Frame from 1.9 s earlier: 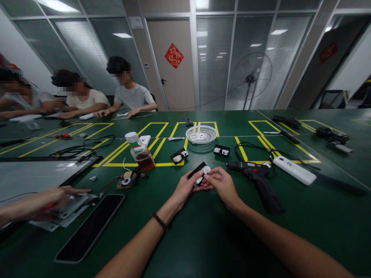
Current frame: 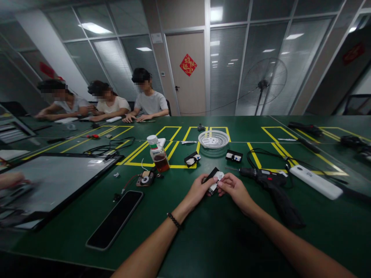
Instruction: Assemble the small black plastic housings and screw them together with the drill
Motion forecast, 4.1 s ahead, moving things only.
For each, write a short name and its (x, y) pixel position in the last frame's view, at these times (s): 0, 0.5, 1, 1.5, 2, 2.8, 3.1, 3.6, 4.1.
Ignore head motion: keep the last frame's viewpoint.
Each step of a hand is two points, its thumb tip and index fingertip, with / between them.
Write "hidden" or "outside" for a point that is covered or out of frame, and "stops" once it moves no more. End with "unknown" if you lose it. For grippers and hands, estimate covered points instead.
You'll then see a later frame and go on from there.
right hand: (222, 184)/(222, 182) (222, 185)/(223, 182) (222, 184)/(222, 183) (223, 181)/(223, 173) (223, 180)/(219, 175) stops

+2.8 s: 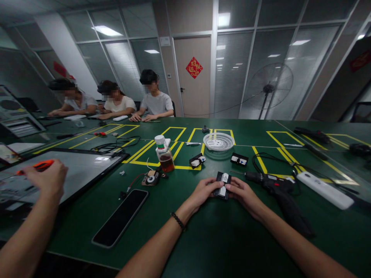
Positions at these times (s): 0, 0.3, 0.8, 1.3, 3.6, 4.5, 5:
black plastic housing with white inserts: (223, 185) (224, 186) (223, 186) (224, 185) (221, 159) stops
black plastic housing with white inserts: (197, 161) (197, 161) (197, 161) (197, 161) (199, 159) (208, 171) (208, 167)
black cordless drill: (280, 189) (280, 189) (280, 189) (280, 189) (280, 189) (284, 188) (286, 182)
left hand: (223, 184)/(225, 182) (223, 184)/(225, 183) (223, 183)/(226, 183) (223, 184)/(224, 182) (203, 161)/(198, 156) (209, 169)/(211, 169) (210, 166)/(212, 167)
right hand: (229, 186)/(225, 178) (230, 185)/(226, 178) (230, 185)/(227, 178) (230, 185)/(226, 179) (321, 222)/(308, 201) (289, 200)/(294, 192) (276, 197)/(262, 185)

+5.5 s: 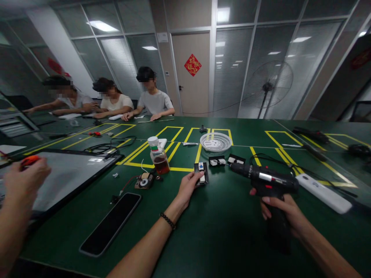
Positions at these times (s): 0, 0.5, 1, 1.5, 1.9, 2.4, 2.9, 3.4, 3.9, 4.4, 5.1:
black cordless drill: (271, 188) (261, 193) (264, 193) (263, 192) (262, 194) (261, 194) (260, 192) (259, 194) (259, 193) (259, 194) (260, 197)
left hand: (203, 172)/(205, 172) (202, 173)/(201, 169) (202, 173)/(202, 170) (202, 173)/(201, 169) (202, 174)/(202, 170) (203, 176)/(198, 167) (204, 177)/(195, 166) (204, 178)/(194, 167) (203, 177)/(194, 167) (203, 177)/(196, 168) (204, 177)/(197, 169)
right hand: (266, 197)/(255, 192) (258, 206)/(247, 200) (258, 208)/(248, 202) (257, 207)/(248, 201) (257, 207)/(248, 202) (256, 209)/(247, 203) (256, 208)/(248, 203) (255, 209)/(246, 204) (255, 208)/(246, 202) (256, 208)/(247, 203) (253, 210)/(248, 209)

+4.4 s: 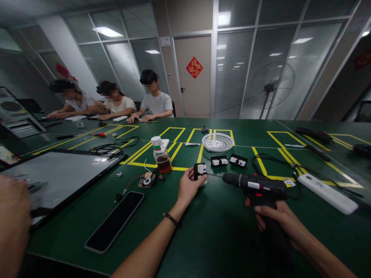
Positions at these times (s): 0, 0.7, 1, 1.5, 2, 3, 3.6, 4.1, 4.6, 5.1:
right hand: (259, 206)/(250, 202) (256, 208)/(251, 207) (257, 207)/(251, 207) (258, 206)/(252, 206) (257, 206)/(252, 208) (258, 207)/(249, 206) (256, 209)/(249, 208) (257, 208)/(251, 209) stops

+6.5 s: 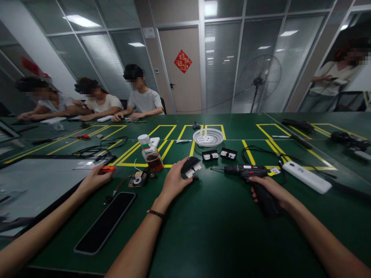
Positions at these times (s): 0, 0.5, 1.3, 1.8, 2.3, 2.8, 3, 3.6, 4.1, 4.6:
black plastic housing with white inserts: (191, 168) (183, 164) (180, 163) (188, 163) (191, 165) (191, 165) (192, 166) (191, 165) (181, 162) (182, 163)
small black plastic clip: (197, 179) (197, 179) (194, 177) (195, 164) (196, 166) (196, 167) (197, 167) hidden hidden hidden
left hand: (192, 177)/(189, 157) (185, 164)/(187, 164) (180, 162)/(185, 163) (191, 166)/(191, 165) (196, 171)/(191, 162) (195, 171)/(190, 161) (197, 172)/(191, 161) (194, 170)/(195, 166) (182, 164)/(185, 164) (182, 164)/(186, 162)
right hand: (251, 178)/(250, 182) (248, 177)/(256, 177) (195, 177)/(195, 178) (197, 165)/(195, 165) (199, 167)/(198, 167) (199, 169)/(199, 168) (200, 168)/(200, 168) (197, 170)/(198, 169) (198, 183)/(196, 183) (204, 175)/(201, 175)

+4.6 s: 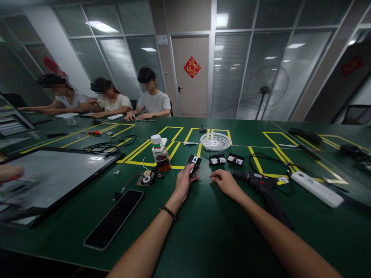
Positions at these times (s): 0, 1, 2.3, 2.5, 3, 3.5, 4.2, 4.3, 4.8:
black plastic housing with white inserts: (193, 164) (199, 166) (201, 167) (200, 167) (201, 167) (200, 166) (194, 164) (190, 162) (190, 164)
left hand: (193, 165)/(196, 164) (199, 167)/(202, 166) (202, 169)/(205, 170) (203, 169)/(204, 169) (202, 169)/(205, 168) (201, 169)/(204, 167) (195, 165)/(197, 164) (191, 163)/(193, 162) (191, 165)/(193, 164)
right hand: (214, 178)/(210, 178) (210, 167)/(207, 166) (207, 170)/(207, 168) (207, 170)/(208, 168) (208, 170)/(208, 168) (207, 169)/(207, 169) (207, 170)/(208, 169) (204, 175)/(205, 173) (204, 180)/(202, 181)

